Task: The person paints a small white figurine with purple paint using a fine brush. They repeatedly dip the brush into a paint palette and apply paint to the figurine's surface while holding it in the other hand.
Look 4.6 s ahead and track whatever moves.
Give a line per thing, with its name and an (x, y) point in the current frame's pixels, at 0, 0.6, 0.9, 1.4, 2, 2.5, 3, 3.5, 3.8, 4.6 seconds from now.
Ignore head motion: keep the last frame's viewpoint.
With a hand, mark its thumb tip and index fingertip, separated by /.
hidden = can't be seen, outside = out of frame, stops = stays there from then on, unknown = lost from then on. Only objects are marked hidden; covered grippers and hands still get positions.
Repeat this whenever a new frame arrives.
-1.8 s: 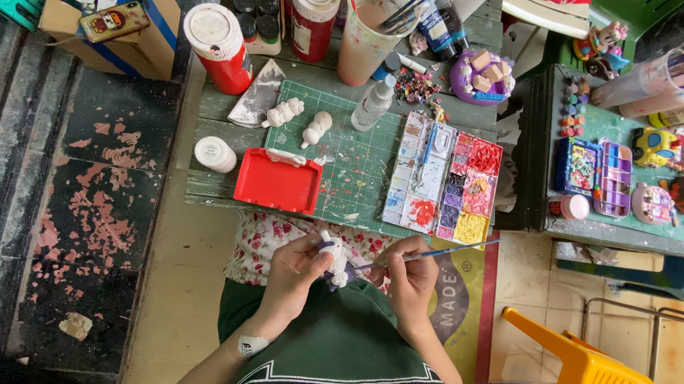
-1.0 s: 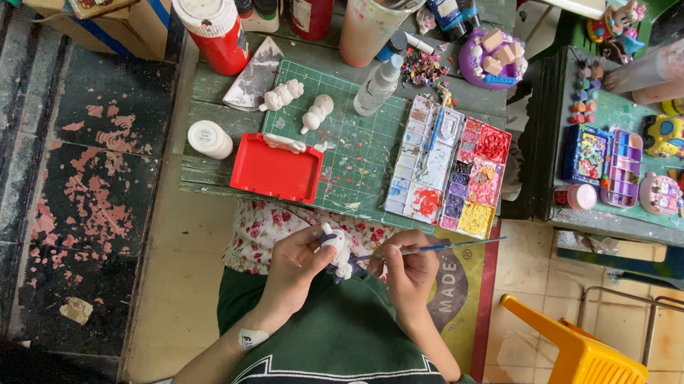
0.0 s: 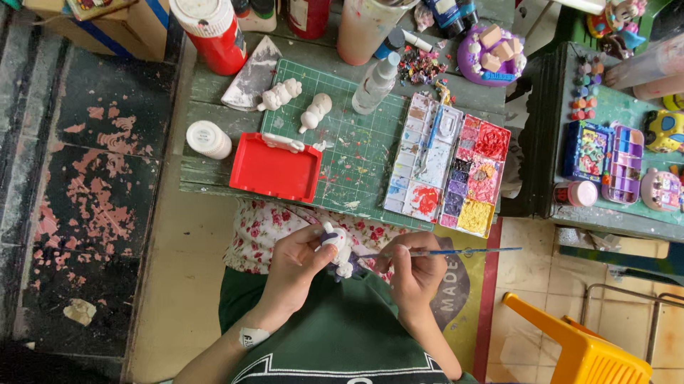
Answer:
white and purple figurine: (339, 252) (338, 253) (338, 259) (340, 263) (339, 259) (339, 259) (342, 262) (340, 262) (339, 266) (345, 259)
fine blue paintbrush: (438, 252) (429, 248) (429, 253) (435, 259) (438, 274) (440, 274) (437, 250) (438, 252) (445, 265) (443, 267)
left hand: (333, 249)/(338, 235) (325, 248)/(336, 231) (324, 253)/(338, 238) (327, 257)/(340, 242) (325, 252)/(340, 238) (325, 250)/(339, 238) (329, 249)/(347, 235) (323, 246)/(343, 235) (324, 246)/(347, 242) (339, 265)/(336, 242)
right hand: (398, 243)/(398, 246) (404, 242)/(403, 244) (399, 248)/(399, 249) (393, 252)/(395, 251) (393, 261)/(394, 262) (395, 260)/(394, 263) (402, 243)/(401, 245) (406, 248)/(405, 249) (417, 258)/(406, 255) (410, 257)/(406, 255)

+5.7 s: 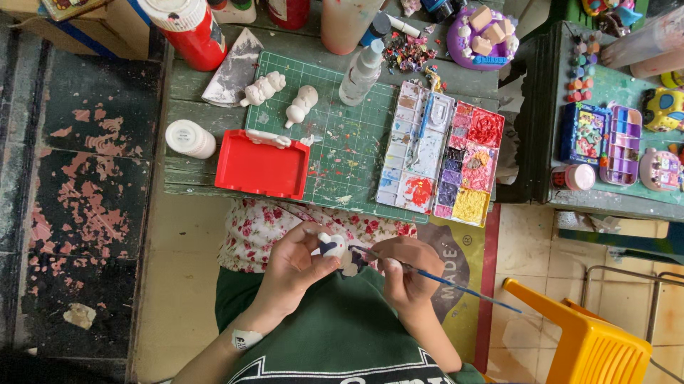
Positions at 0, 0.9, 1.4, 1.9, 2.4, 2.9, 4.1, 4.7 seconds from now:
white and purple figurine: (340, 253) (308, 244) (311, 245) (333, 253) (331, 249) (332, 250) (334, 255) (336, 256)
fine blue paintbrush: (436, 278) (481, 208) (487, 209) (440, 263) (427, 271) (429, 273) (436, 260) (436, 259)
left hand: (335, 263)/(330, 237) (294, 240)/(300, 224) (301, 243)/(305, 225) (323, 252)/(327, 229) (327, 253)/(328, 231) stops
right hand: (389, 250)/(388, 252) (474, 199)/(477, 205) (469, 200)/(476, 205) (418, 253)/(419, 248) (406, 259)/(402, 252) stops

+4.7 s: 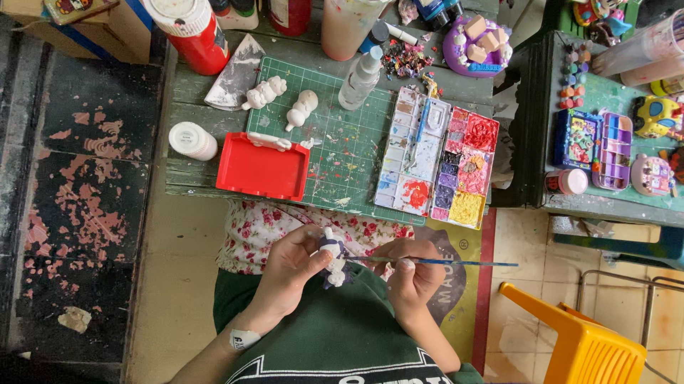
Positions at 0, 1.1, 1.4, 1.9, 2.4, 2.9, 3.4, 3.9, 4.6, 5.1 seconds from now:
fine blue paintbrush: (432, 261) (431, 263) (432, 265) (436, 262) (433, 263) (432, 260) (430, 254) (430, 252) (431, 252) (424, 274)
right hand: (406, 259)/(398, 255) (401, 260)/(394, 258) (400, 261)/(394, 257) (415, 261)/(399, 257) (405, 259)/(394, 258) (403, 253)/(394, 254) (410, 246)/(398, 247) (411, 245)/(400, 246) (410, 244)/(402, 246) (398, 257)/(393, 255)

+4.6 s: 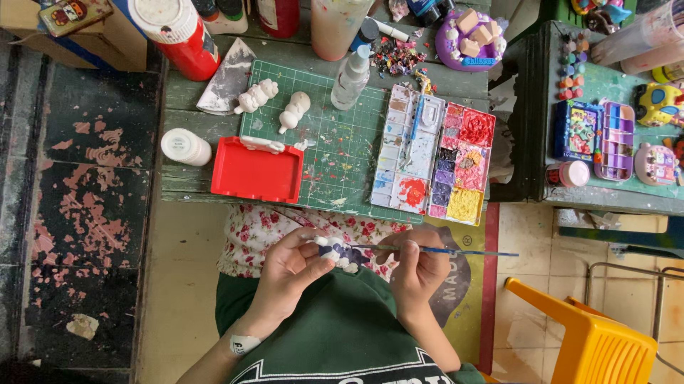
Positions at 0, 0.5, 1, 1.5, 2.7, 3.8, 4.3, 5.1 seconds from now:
white and purple figurine: (339, 255) (336, 258) (335, 257) (336, 258) (335, 251) (293, 248) (311, 237) (331, 246)
fine blue paintbrush: (432, 250) (424, 272) (429, 277) (428, 274) (432, 262) (486, 204) (500, 211) (426, 221)
left hand: (328, 264)/(325, 238) (329, 264)/(325, 240) (328, 262)/(323, 239) (328, 264)/(324, 239) (324, 255)/(327, 231) (276, 239)/(280, 222) (302, 235)/(306, 218) (326, 245)/(330, 226)
right hand: (410, 242)/(402, 244) (397, 255)/(393, 254) (392, 260)/(390, 257) (397, 259)/(392, 254) (400, 248)/(393, 249) (461, 197)/(470, 203) (472, 197)/(479, 202) (400, 224)/(393, 226)

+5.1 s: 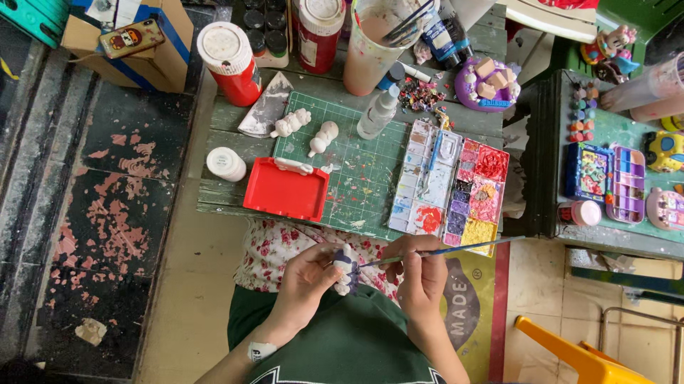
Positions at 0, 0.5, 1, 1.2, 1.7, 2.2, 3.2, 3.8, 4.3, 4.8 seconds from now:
white and purple figurine: (344, 270) (343, 277) (342, 281) (341, 282) (341, 284) (340, 285) (341, 285) (343, 285) stops
left hand: (340, 269)/(344, 250) (342, 273)/(348, 258) (342, 272)/(347, 257) (342, 274)/(345, 257) (343, 276)/(342, 256) (340, 277)/(341, 255) (342, 281)/(347, 263) (341, 278)/(349, 260) (345, 287)/(351, 269) (350, 297)/(352, 273)
right hand: (413, 253)/(405, 254) (410, 262)/(401, 262) (402, 264)/(394, 262) (400, 263)/(392, 263) (396, 262)/(390, 260) (396, 259)/(390, 259) (399, 260)/(392, 259) (415, 256)/(410, 258) (411, 260)/(407, 261) (413, 262)/(407, 263)

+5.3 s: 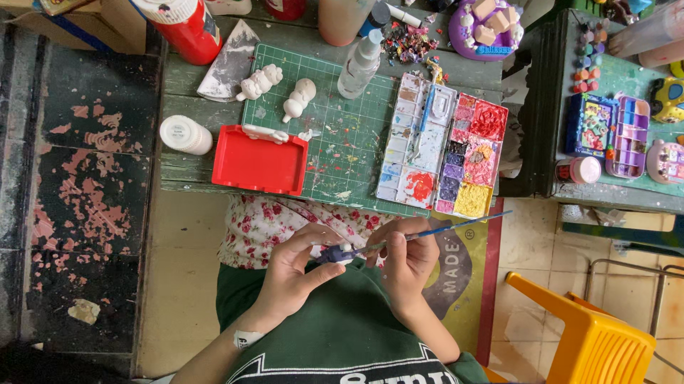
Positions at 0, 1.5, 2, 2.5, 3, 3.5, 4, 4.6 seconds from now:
fine blue paintbrush: (432, 231) (435, 286) (440, 272) (444, 263) (441, 254) stops
right hand: (398, 232)/(393, 234) (379, 253)/(392, 254) (392, 248)/(395, 249) (401, 244)/(399, 243) (398, 246)/(395, 245) (401, 241)/(399, 239) (411, 235)/(406, 236) (403, 236)/(402, 237)

